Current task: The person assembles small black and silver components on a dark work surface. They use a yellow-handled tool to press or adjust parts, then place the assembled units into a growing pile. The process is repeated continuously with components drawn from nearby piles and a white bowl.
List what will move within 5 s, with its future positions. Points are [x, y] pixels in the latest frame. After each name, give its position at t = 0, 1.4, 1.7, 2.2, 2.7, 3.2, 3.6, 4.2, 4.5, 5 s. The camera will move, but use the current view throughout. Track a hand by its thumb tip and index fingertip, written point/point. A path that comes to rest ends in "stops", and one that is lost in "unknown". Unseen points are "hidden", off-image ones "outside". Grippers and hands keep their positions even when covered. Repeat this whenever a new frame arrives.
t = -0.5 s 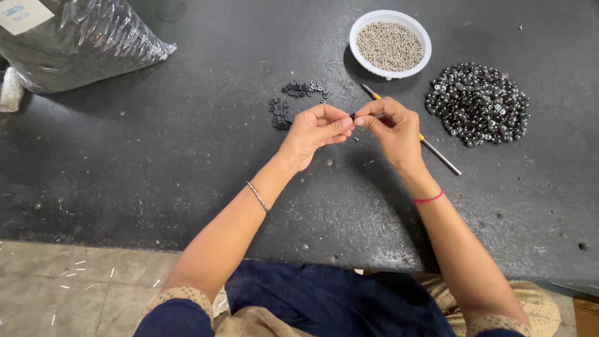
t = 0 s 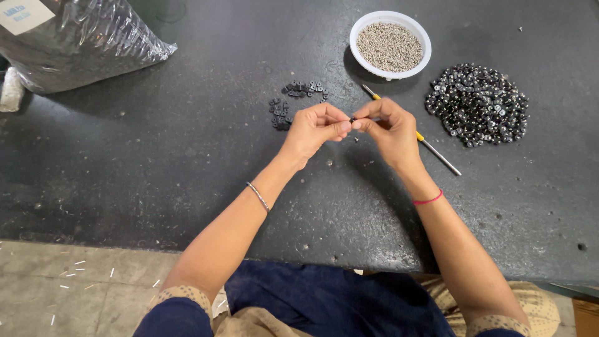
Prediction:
yellow-handled metal tool: [417, 135] [414, 136] [393, 129] [394, 130] [388, 136] [392, 135] [391, 131] stops
small black and silver component: [352, 120] [337, 108] [329, 101] [329, 104] [325, 116] [329, 116] stops
left hand: [346, 125]/[345, 122] [332, 111]/[339, 102] [322, 102]/[330, 95] [324, 104]/[330, 97] [324, 117]/[328, 110] [327, 116]/[330, 110] stops
right hand: [356, 121]/[361, 116] [393, 121]/[399, 117] [369, 125]/[373, 115] [369, 125]/[370, 115] [368, 131]/[366, 125] [373, 127]/[371, 128] [375, 122]/[372, 125] [369, 129]/[375, 124] [371, 125]/[372, 119] [368, 130]/[376, 124]

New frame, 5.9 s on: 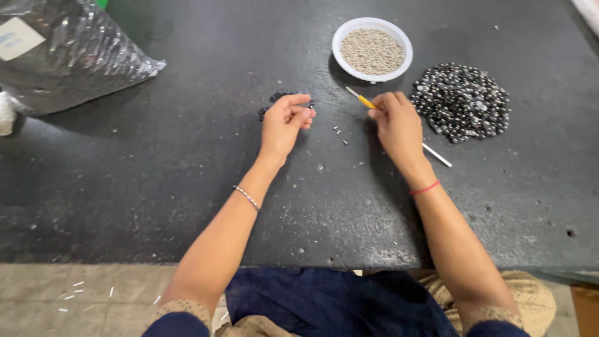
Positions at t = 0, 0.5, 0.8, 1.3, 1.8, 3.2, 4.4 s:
small black and silver component: [311, 107] [364, 105] hidden hidden hidden hidden hidden
left hand: [308, 111]/[309, 98] [336, 118]/[329, 98] [292, 96]/[284, 79] [265, 88]/[267, 75] [305, 121]/[306, 111] [314, 123]/[315, 114] [324, 121]/[321, 116]
right hand: [372, 110]/[377, 104] [373, 107]/[373, 100] [462, 76]/[464, 69] [425, 84]/[422, 81] [393, 100]/[393, 95] [334, 135]/[328, 128] [331, 119]/[334, 114]

